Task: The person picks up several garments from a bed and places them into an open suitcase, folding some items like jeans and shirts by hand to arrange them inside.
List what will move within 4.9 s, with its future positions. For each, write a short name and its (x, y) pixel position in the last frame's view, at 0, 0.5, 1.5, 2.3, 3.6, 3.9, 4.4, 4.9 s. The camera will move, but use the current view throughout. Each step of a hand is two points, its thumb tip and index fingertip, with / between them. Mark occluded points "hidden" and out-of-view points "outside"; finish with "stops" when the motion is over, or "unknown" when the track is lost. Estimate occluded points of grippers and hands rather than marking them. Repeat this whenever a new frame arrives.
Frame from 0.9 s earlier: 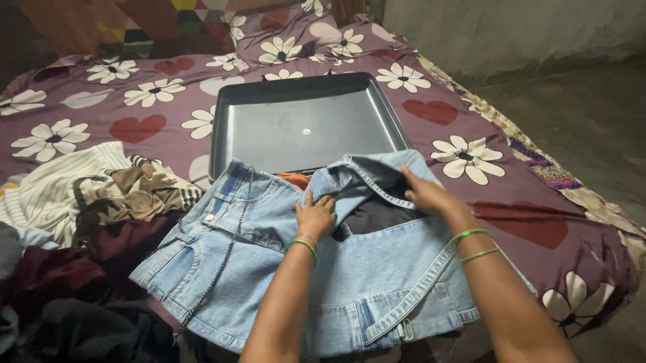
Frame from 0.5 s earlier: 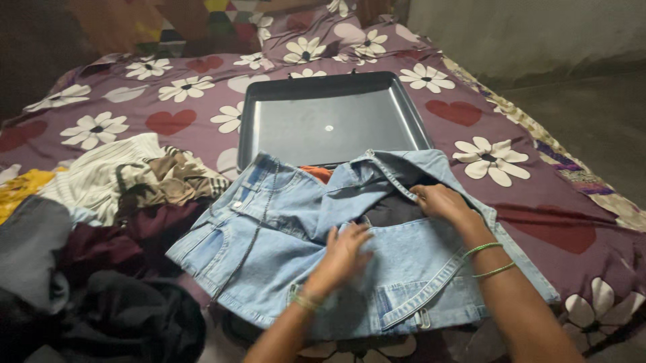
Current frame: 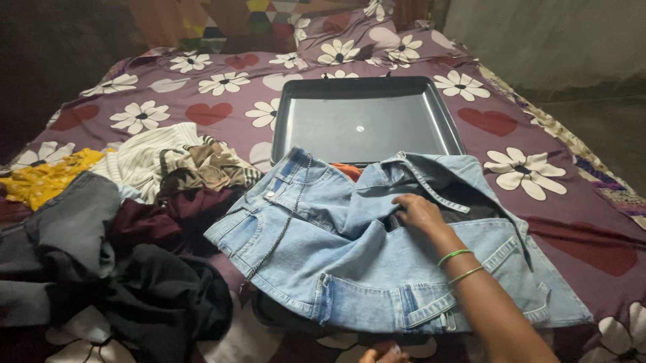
light blue cargo jeans: (373, 247) (382, 249) (391, 249) (400, 196) (401, 256) (406, 255) (392, 253) (348, 217)
left hand: (395, 346)/(399, 339) (386, 332)/(393, 339) (417, 335)/(410, 326) (245, 161)/(248, 95) (335, 239)/(328, 214) (366, 243)/(351, 230) (332, 214)/(322, 204) (287, 150)/(265, 130)
right hand: (398, 213)/(394, 203) (402, 178)/(405, 180) (452, 196)/(442, 187) (547, 49)/(527, 25) (479, 206)/(480, 183) (464, 217)/(463, 209) (414, 187)/(412, 177) (244, 223)/(234, 212)

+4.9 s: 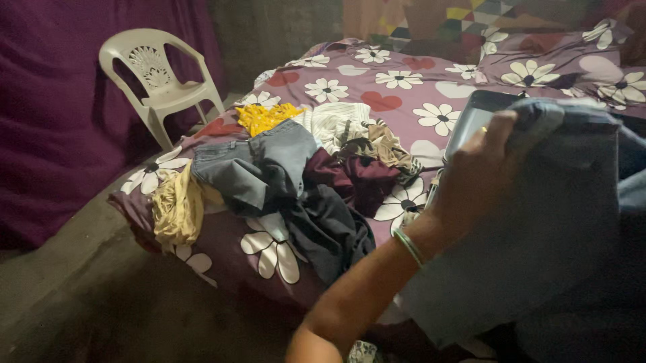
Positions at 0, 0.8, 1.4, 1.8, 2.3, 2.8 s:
light blue cargo jeans: (550, 217) (319, 154) (254, 107) (309, 95) (316, 154) (326, 152)
left hand: (523, 142)/(511, 121) (251, 50)/(226, 21) outside (274, 137)/(258, 123) (309, 205)/(304, 192) (334, 216)/(312, 195)
right hand: (430, 193)/(422, 182) (390, 60)/(388, 52) (308, 9)/(307, 2) (351, 104)/(347, 93) (362, 199)/(359, 186) (350, 213)/(355, 191)

